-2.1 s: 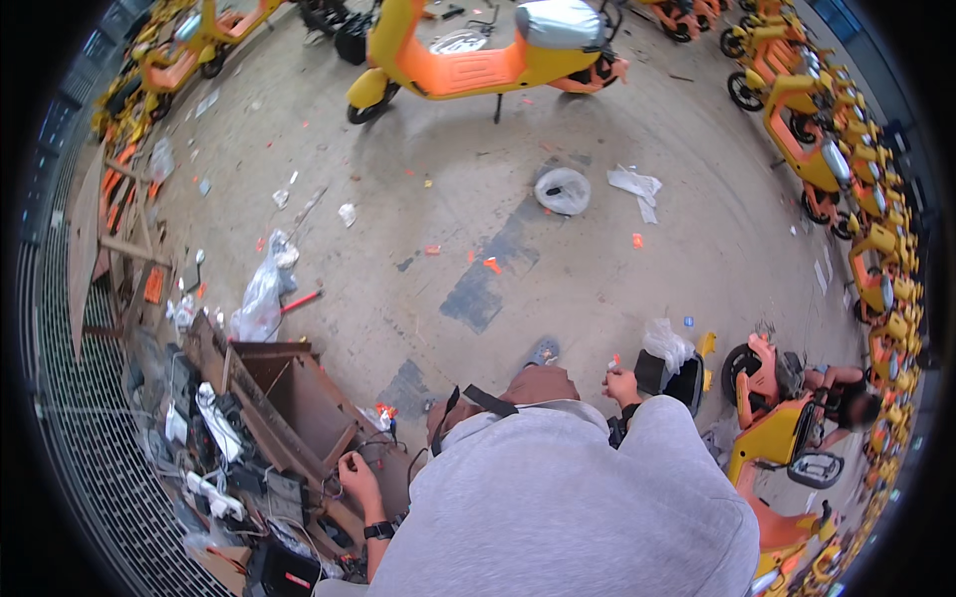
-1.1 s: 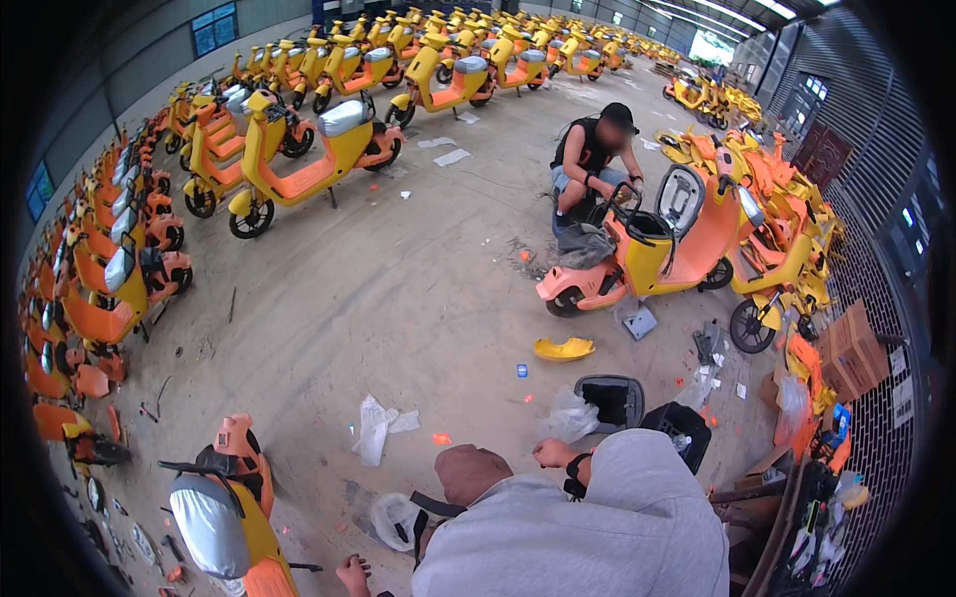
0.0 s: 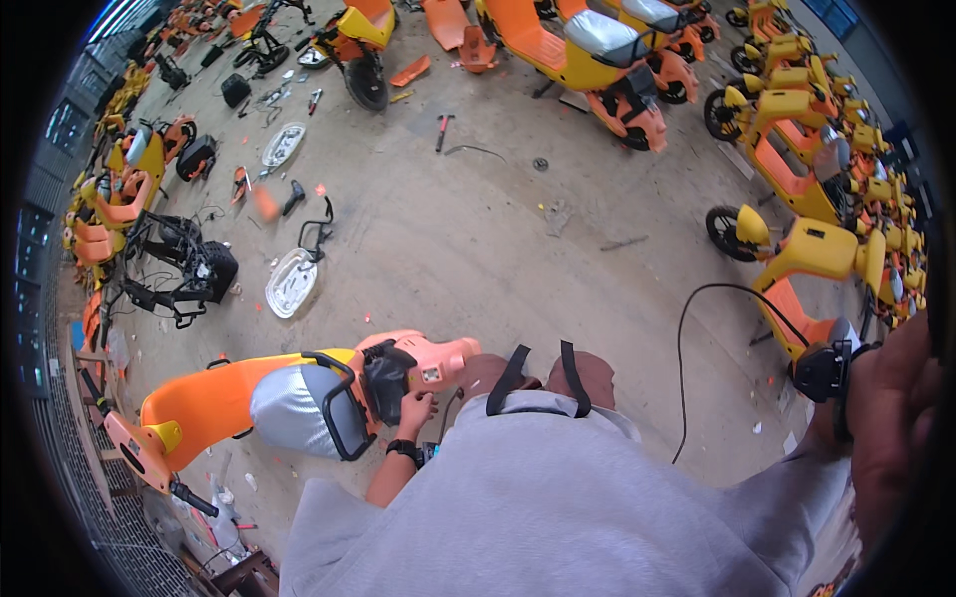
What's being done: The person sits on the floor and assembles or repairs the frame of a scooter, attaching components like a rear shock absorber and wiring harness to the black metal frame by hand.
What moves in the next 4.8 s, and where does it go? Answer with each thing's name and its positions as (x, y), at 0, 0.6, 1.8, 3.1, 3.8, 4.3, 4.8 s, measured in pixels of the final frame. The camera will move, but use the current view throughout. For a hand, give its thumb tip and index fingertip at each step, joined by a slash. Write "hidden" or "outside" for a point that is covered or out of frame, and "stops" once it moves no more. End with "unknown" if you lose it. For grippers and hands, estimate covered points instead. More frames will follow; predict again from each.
left hand: (429, 394)/(433, 394) (419, 309)/(419, 309) (268, 189)/(272, 193) (226, 137)/(229, 139) (186, 127)/(189, 128) (184, 121)/(185, 121) (191, 75)/(191, 77)

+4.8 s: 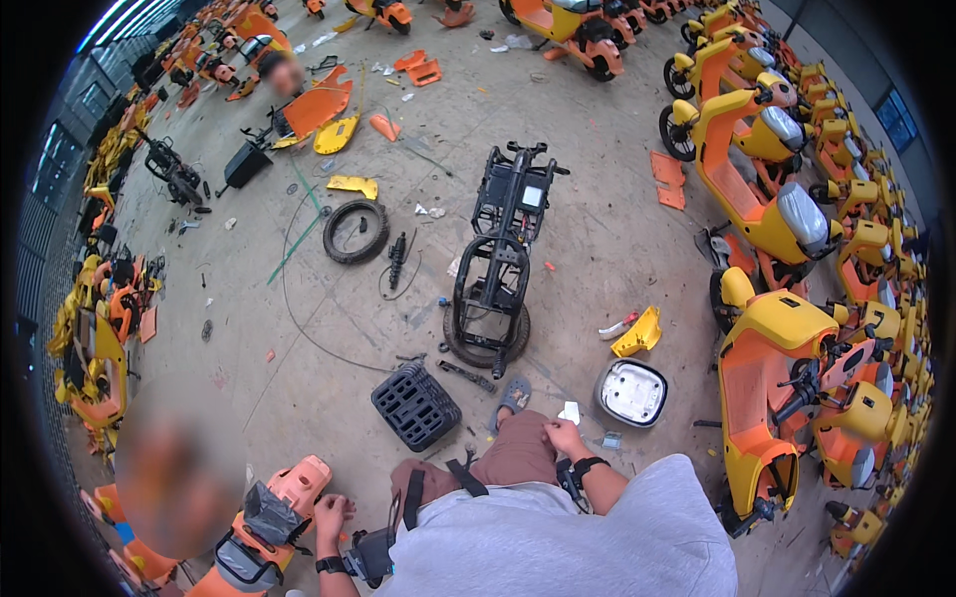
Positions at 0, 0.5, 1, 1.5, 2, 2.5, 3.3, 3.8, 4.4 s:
left hand: (342, 497)/(346, 499) (335, 298)/(343, 305) (409, 279)/(414, 280) (414, 279)/(419, 282) (435, 288)/(438, 295) (435, 255)/(438, 259) (441, 267)/(447, 269) (466, 281)/(474, 288) (465, 281)/(470, 290)
right hand: (547, 427)/(545, 428) (509, 379)/(502, 379) (422, 369)/(416, 369) (439, 356)/(433, 353) (432, 356)/(427, 356) (475, 381)/(472, 388) (518, 400)/(510, 399) (544, 291)/(540, 290) (547, 253)/(533, 265)

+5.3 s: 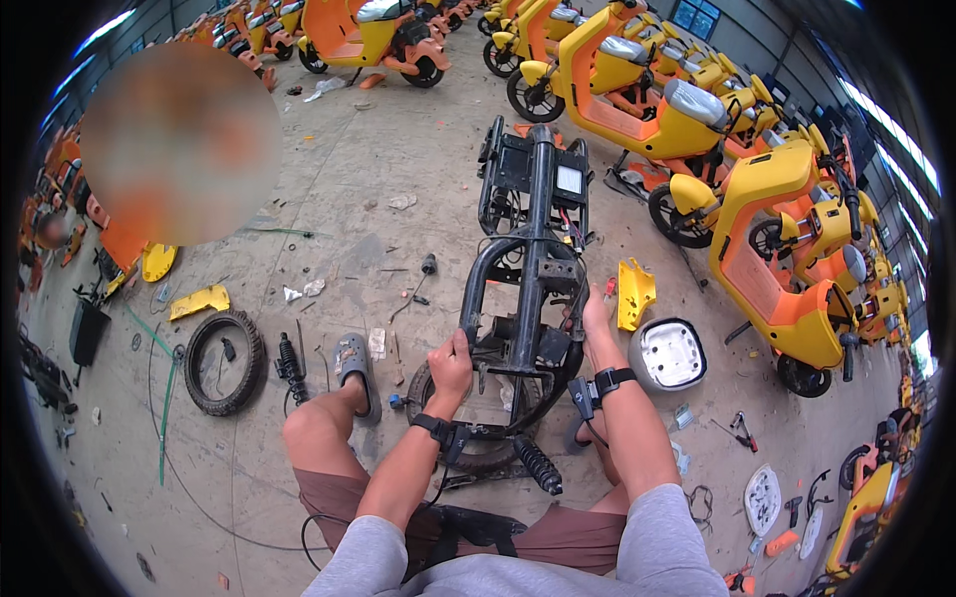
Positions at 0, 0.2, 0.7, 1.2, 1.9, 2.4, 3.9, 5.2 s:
black metal scooter frame: (532, 261) (521, 260) (521, 260) (518, 258) (519, 260) (519, 258) (517, 262) (576, 280)
left hand: (461, 330)/(463, 342) (447, 332)/(451, 349) (441, 329)/(444, 352) (441, 330)/(442, 355) (441, 330)/(443, 353) (442, 331)/(442, 353) (444, 355)/(441, 375) (476, 325)/(466, 338)
right hand: (593, 283)/(569, 295) (585, 280)/(560, 293) (582, 276)/(558, 292) (583, 275)/(556, 295) (583, 276)/(557, 296) (582, 276)/(558, 293) (600, 206)/(597, 213) (658, 202)/(651, 218)

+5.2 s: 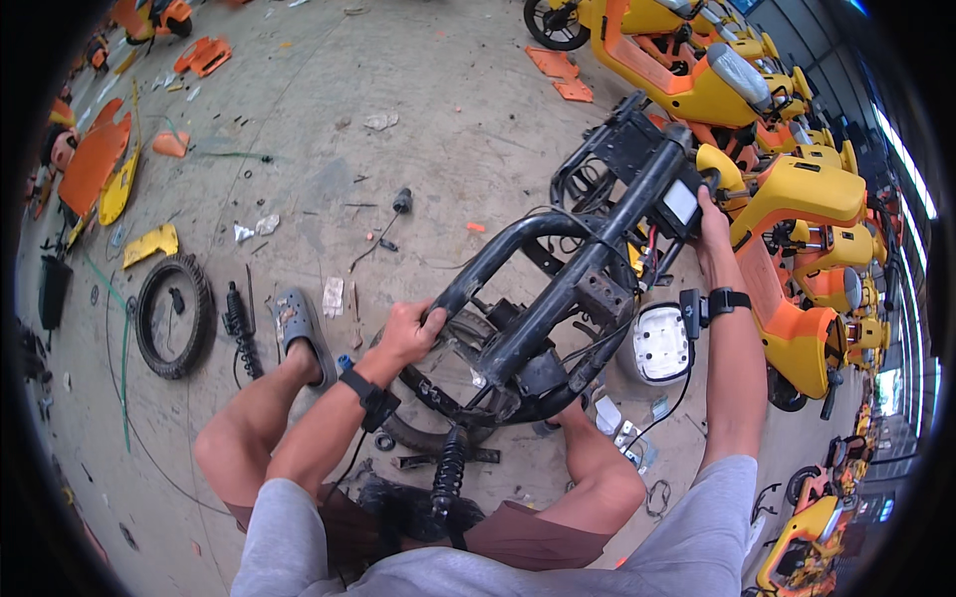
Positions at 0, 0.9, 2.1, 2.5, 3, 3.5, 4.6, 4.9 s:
black metal scooter frame: (586, 269) (587, 269) (596, 291) stops
black kickstand with spring and mounting plate: (466, 455) (466, 455) (466, 455) (466, 455) (467, 456) (469, 481) outside (484, 582)
left hand: (447, 312)/(434, 318) (441, 284)/(436, 284) (390, 356)/(396, 333) (367, 345)/(378, 337) (338, 379)/(348, 375) (363, 382)/(374, 379) (496, 535)/(518, 506) (504, 505)/(501, 470)
right hand: (700, 183)/(684, 197) (699, 231)/(692, 236) (571, 442)/(577, 425) (546, 410)/(542, 411) (485, 446)/(494, 445) (495, 447)/(501, 443) (584, 437)/(580, 409) (516, 494)/(538, 430)

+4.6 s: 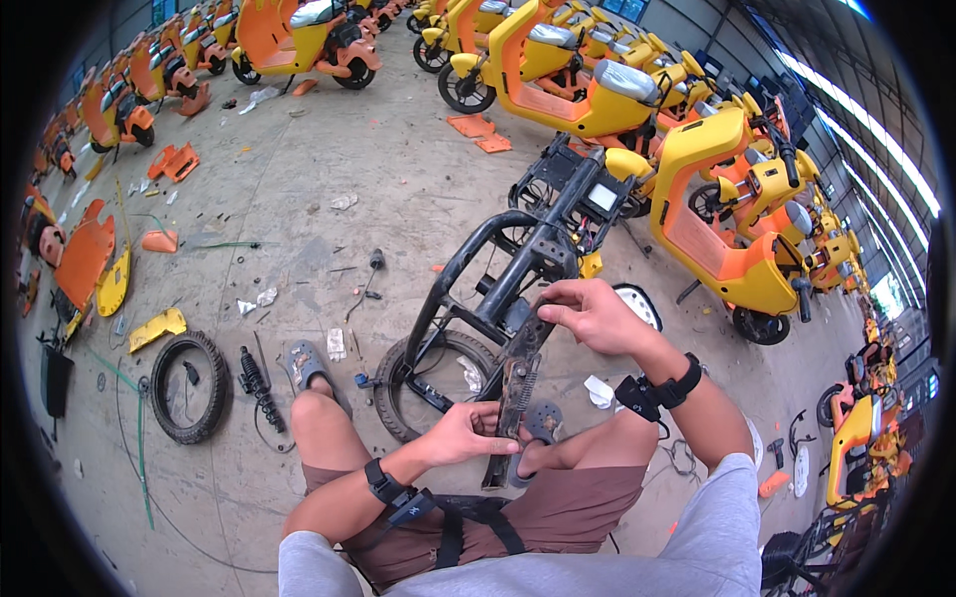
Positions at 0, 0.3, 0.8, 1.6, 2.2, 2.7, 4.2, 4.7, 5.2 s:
black kickstand with spring and mounting plate: (515, 385) (490, 367) (501, 382) (428, 390) (558, 293) (576, 253) (537, 271) (558, 272) (575, 265)
left hand: (516, 445)/(527, 419) (514, 419)/(503, 392) (506, 416)/(494, 398) (492, 391)/(482, 351) (483, 385)/(482, 367) (500, 400)/(497, 387) (390, 366)/(400, 361) (320, 490)/(320, 489) (341, 456)/(336, 458)
right hand: (542, 312)/(536, 304) (514, 382)/(518, 343) (522, 388)/(496, 350) (515, 413)/(505, 383) (613, 314)/(597, 278) (615, 271)/(590, 246) (615, 267)/(592, 236) (634, 257)/(607, 232) (647, 251)/(623, 225)

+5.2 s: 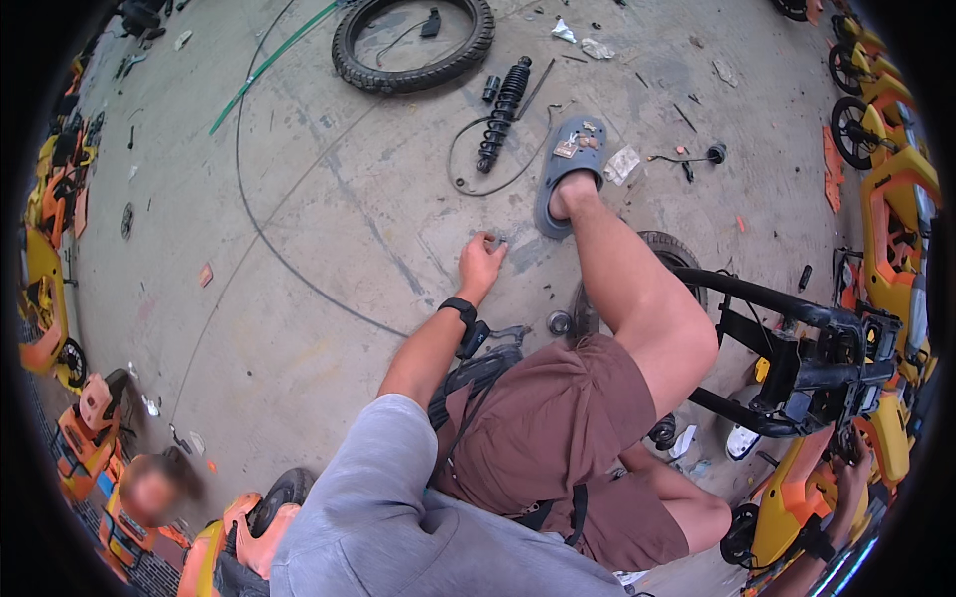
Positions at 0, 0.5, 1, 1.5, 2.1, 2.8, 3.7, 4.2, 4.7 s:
black kickstand with spring and mounting plate: (845, 443) (844, 445) (845, 435) (840, 428) (775, 453) (751, 430) (731, 430) (723, 413) (721, 413)
small metal bolt: (491, 242) (491, 249) hidden hidden (657, 432) (712, 420) (712, 418) (717, 385) hidden
left hand: (501, 248)/(493, 243) (494, 253)/(491, 242) (469, 343)/(457, 331) (462, 339)/(455, 341) (646, 438)/(664, 431) (715, 420)/(716, 406) (718, 435)/(721, 411) (714, 395)/(713, 373) (693, 418)/(703, 399)
right hand: (837, 464)/(853, 428) (839, 465)/(855, 435) (838, 459)/(854, 423) (832, 453)/(850, 418) (766, 483)/(800, 468) (735, 464)/(768, 443) (723, 451)/(750, 422) stops

